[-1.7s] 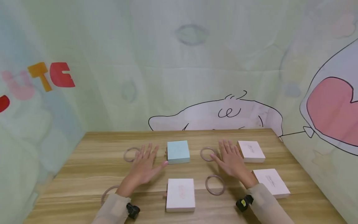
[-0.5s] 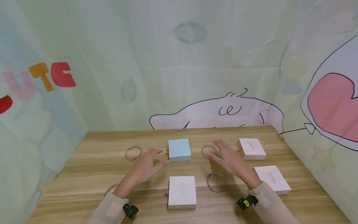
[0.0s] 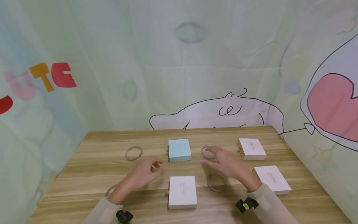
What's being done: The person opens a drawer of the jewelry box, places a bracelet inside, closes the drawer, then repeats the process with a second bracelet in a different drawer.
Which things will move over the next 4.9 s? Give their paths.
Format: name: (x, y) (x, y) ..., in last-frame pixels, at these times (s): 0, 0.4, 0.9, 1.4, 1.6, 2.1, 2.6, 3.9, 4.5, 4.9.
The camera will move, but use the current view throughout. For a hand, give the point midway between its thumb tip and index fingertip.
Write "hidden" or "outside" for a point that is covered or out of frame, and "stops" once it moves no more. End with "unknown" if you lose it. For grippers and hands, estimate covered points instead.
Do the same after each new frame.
left hand: (158, 165) (160, 176) (160, 185) (162, 190) (162, 191) (162, 192) (163, 191) (161, 192) stops
right hand: (196, 153) (188, 164) (179, 176) (173, 186) (173, 188) stops

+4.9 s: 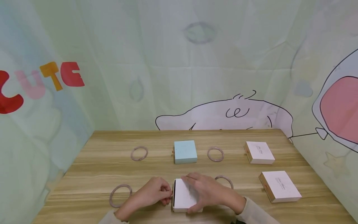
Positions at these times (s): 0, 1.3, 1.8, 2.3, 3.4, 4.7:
left hand: (165, 194) (163, 195) (162, 195) (161, 195) (157, 195) (151, 195)

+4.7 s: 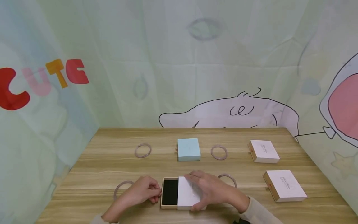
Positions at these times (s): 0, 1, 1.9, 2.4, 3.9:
left hand: (155, 192) (152, 193) (151, 192) (151, 189) (131, 181)

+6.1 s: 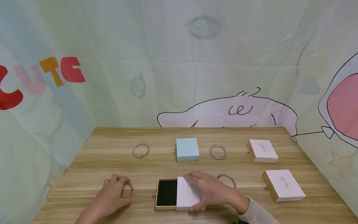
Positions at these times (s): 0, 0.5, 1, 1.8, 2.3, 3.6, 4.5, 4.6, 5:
mauve ring bracelet: (123, 192) (123, 191) (125, 189) (132, 186) (139, 186) (155, 189) (161, 190) stops
left hand: (127, 189) (127, 188) (129, 186) (135, 183) (142, 183) (157, 187) (163, 188) stops

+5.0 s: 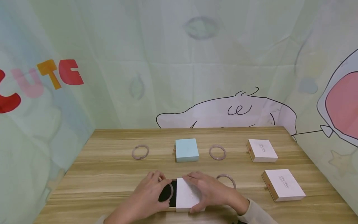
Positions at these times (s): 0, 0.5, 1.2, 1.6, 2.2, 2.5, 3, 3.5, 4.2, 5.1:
mauve ring bracelet: (163, 192) (166, 192) (168, 193) (168, 193) stops
left hand: (165, 190) (168, 189) (169, 190) (170, 190) (171, 192) (171, 192) (170, 192) (165, 182) (154, 178) (150, 191)

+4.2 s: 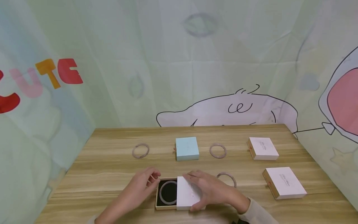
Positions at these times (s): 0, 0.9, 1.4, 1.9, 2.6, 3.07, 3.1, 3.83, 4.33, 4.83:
left hand: (155, 177) (150, 190) (150, 193) (150, 193) (152, 192) (152, 192) (152, 192) (154, 192) (155, 192) unknown

